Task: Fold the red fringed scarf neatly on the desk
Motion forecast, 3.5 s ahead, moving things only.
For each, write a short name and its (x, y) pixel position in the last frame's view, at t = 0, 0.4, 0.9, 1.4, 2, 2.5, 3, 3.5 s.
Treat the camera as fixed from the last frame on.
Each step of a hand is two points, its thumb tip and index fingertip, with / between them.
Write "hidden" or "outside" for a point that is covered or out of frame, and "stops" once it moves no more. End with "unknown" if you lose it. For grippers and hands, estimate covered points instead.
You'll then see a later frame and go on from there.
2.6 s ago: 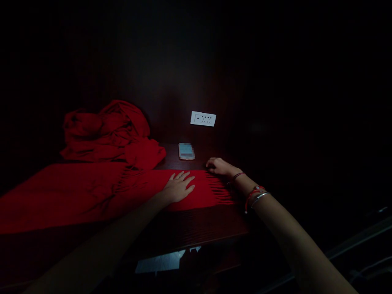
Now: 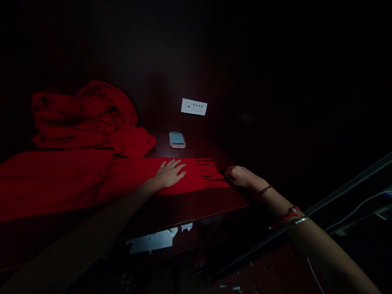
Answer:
right hand: (229, 178)/(226, 180) (214, 179)/(209, 182) (215, 177)/(208, 177) (223, 177)/(220, 180) (213, 179)/(207, 181) (229, 176)/(224, 177) (229, 181)/(225, 184) (206, 176)/(205, 165)

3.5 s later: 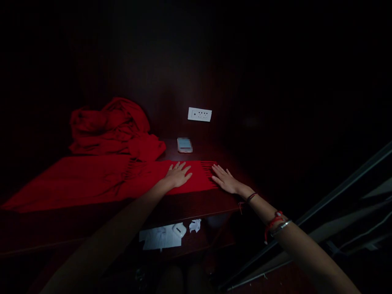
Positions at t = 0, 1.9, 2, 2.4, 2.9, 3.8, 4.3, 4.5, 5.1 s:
red fringed scarf: (129, 178) (134, 177) (134, 176) (131, 175) (127, 178) (128, 177) (126, 182) (121, 181) (119, 180)
left hand: (192, 173)/(190, 166) (76, 168)/(75, 163) (71, 167)/(72, 163) (72, 168)/(73, 162) (69, 178)/(72, 167) (107, 171)/(104, 162) unknown
right hand: (211, 177)/(211, 167) (116, 169)/(117, 164) (119, 163)/(117, 160) (160, 133)/(160, 131) (213, 159)/(208, 158) (218, 151)/(214, 150) (203, 178)/(198, 172) (211, 174)/(205, 174) (232, 173)/(227, 175)

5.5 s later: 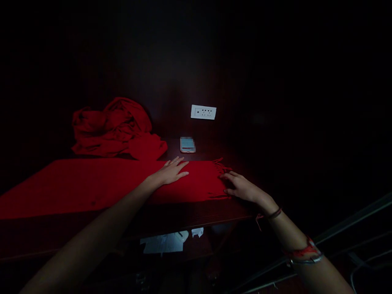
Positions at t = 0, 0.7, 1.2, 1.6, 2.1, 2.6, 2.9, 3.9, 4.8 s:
left hand: (189, 173)/(188, 163) (141, 175)/(141, 167) (89, 174)/(90, 174) unknown
right hand: (225, 191)/(219, 177) (211, 189)/(206, 179) (209, 177)/(209, 179) (196, 188)/(190, 185) (212, 186)/(205, 181) (233, 183)/(225, 182) (210, 185)/(204, 180) (219, 187)/(218, 189) (206, 186)/(205, 186)

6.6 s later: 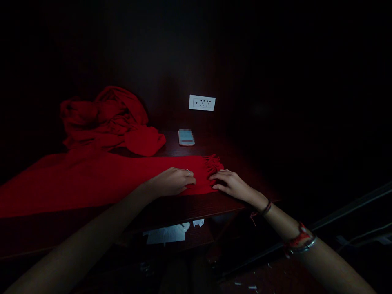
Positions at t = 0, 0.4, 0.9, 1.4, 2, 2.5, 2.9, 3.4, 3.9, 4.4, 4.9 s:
red fringed scarf: (115, 180) (116, 181) (119, 179) (124, 178) stops
left hand: (189, 185)/(194, 185) (192, 185)/(194, 189) (201, 184)/(199, 179) (185, 152)/(186, 152) (182, 152)/(180, 154) (174, 153)/(176, 154) (179, 151)/(181, 142) (176, 149)/(181, 147) (182, 143)/(180, 140) (206, 174)/(214, 168) (190, 161)/(191, 157)
right hand: (213, 187)/(208, 182) (213, 179)/(209, 178) (216, 174)/(214, 174) (200, 168)/(193, 149) (197, 150)/(193, 149) (187, 151)/(186, 141) (198, 143)/(196, 137) (206, 143)/(201, 141) (195, 155)/(196, 152) (209, 158)/(202, 158) (209, 162)/(200, 155)

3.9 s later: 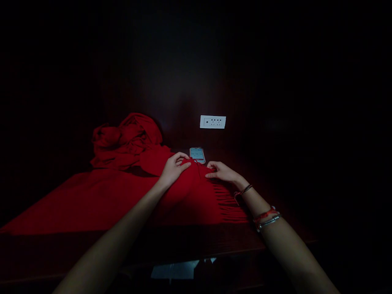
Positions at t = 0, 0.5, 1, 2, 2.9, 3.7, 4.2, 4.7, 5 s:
red fringed scarf: (134, 200) (132, 201) (132, 201) (128, 200) (125, 203) stops
left hand: (191, 164)/(189, 161) (216, 200)/(225, 193) (200, 182)/(200, 178) (205, 197)/(201, 182) (197, 218)/(197, 214) (176, 207)/(189, 204) (161, 219)/(182, 215) (151, 210)/(164, 202) (149, 205)/(160, 199)
right hand: (205, 176)/(206, 172) (220, 179)/(213, 179) (219, 184)/(210, 177) (252, 198)/(242, 197) (219, 219)/(217, 216) (225, 213)/(221, 215) (226, 223)/(220, 225) (220, 220)/(219, 221) (220, 214)/(219, 216)

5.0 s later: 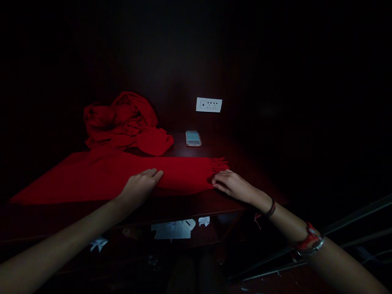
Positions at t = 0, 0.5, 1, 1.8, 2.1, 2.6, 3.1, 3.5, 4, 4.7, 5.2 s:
left hand: (151, 178)/(161, 174) (133, 185)/(151, 182) unknown
right hand: (215, 184)/(213, 186) (218, 192)/(214, 193) (219, 196)/(217, 197) (241, 180)/(237, 182) (222, 191)/(218, 195) (233, 178)/(227, 181) (244, 187)/(241, 192) (223, 189)/(218, 193) (232, 186)/(227, 189) (219, 170)/(215, 172) (234, 167)/(232, 169)

